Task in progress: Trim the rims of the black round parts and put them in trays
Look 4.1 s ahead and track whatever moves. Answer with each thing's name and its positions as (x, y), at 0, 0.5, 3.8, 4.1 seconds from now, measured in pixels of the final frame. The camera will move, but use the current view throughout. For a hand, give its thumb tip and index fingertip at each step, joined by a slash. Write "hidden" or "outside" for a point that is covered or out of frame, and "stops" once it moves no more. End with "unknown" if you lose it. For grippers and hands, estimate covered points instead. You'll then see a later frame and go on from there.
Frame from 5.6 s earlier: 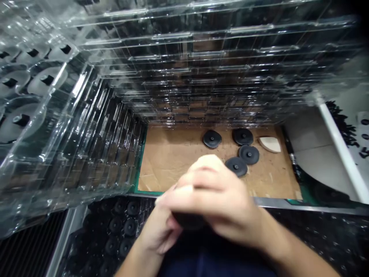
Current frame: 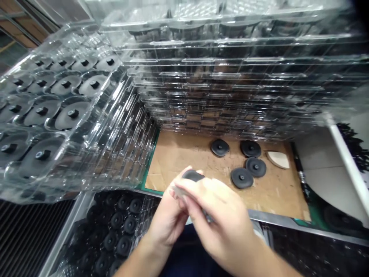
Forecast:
cream wedge-shaped pad: (181, 192) hidden (190, 173) (190, 173)
black round part: (195, 189) (188, 194) hidden hidden
black round part: hidden hidden (279, 240) (222, 220)
left hand: (189, 195)/(190, 170) (171, 201)/(187, 170) (225, 246)/(229, 222) (222, 236)/(234, 216)
right hand: (199, 198)/(184, 186) (197, 175)/(190, 172) outside/(264, 203) (224, 229)/(206, 204)

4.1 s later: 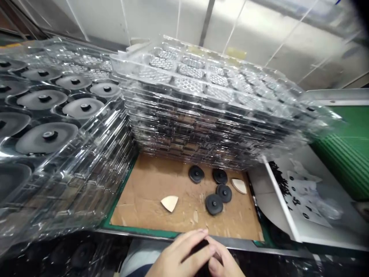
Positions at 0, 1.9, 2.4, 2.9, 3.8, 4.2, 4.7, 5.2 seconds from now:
cream wedge-shaped pad: (170, 203) (205, 218) (193, 229) (169, 250) (170, 224) (199, 214) (182, 211) (186, 208)
black round part: (202, 255) (179, 246) (184, 241) (187, 237) (174, 230) (172, 217) (168, 206) (165, 212)
left hand: (201, 276)/(213, 249) (172, 259)/(187, 221) unknown
right hand: (205, 265)/(185, 239) (203, 216)/(196, 209) (202, 236)/(178, 237) (196, 230)/(173, 237) (173, 223)/(162, 218) (195, 212)/(188, 208) (180, 214)/(180, 207) (179, 227)/(171, 219)

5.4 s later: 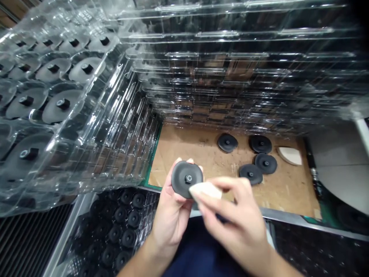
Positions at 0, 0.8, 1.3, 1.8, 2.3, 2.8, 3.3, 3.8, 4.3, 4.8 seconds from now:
cream wedge-shaped pad: (205, 192) (210, 173) (220, 177) (218, 196) (219, 187) (220, 179) (221, 199) (208, 201) (191, 179) (227, 199)
black round part: (187, 179) (194, 185) (196, 185) (193, 184) (194, 181) (192, 180) (185, 171) (195, 184) (198, 189) (204, 191)
left hand: (191, 188)/(180, 162) (182, 183)/(189, 164) (187, 183)/(194, 164) (193, 185)/(186, 161) (204, 192)/(180, 162) (200, 194)/(178, 164) (181, 176)/(179, 160) (203, 186)/(195, 165) (207, 190)/(202, 167) (209, 199)/(201, 169)
right hand: (207, 196)/(196, 187) (215, 186)/(201, 182) (222, 186)/(207, 183) (220, 199)/(205, 193) (218, 203)/(204, 193) (214, 199)/(202, 189) (225, 181)/(214, 187) (201, 192)/(187, 189) (209, 190)/(193, 185) (229, 195)/(215, 193)

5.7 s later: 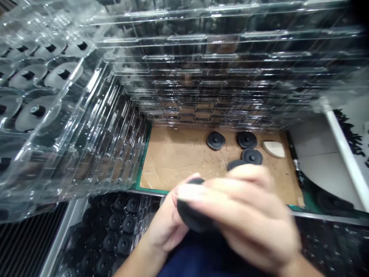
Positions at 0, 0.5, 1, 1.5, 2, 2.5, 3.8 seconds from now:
cream wedge-shaped pad: (189, 191) (198, 185) (163, 187) (204, 171) (174, 195) (185, 174) (174, 179)
black round part: (193, 199) (195, 205) (183, 204) (176, 183) (179, 183) (184, 199) (186, 195)
right hand: (215, 194)/(198, 188) (199, 187)/(183, 192) (186, 183)/(171, 187) (200, 173)/(194, 168) (183, 187)/(168, 185) (196, 174)/(181, 173) (197, 191)/(178, 187)

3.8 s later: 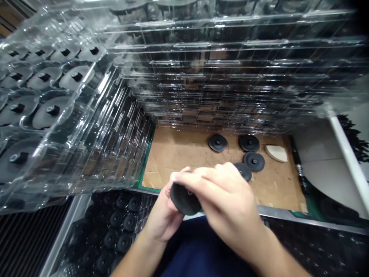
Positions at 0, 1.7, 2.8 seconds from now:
cream wedge-shaped pad: (175, 178) (170, 202) (196, 169)
black round part: (187, 195) (200, 215) (205, 205)
left hand: (185, 196)/(185, 170) (191, 188)/(211, 204) (207, 223)/(186, 179)
right hand: (198, 191)/(179, 186) (192, 191)/(173, 201) (219, 187)/(211, 183)

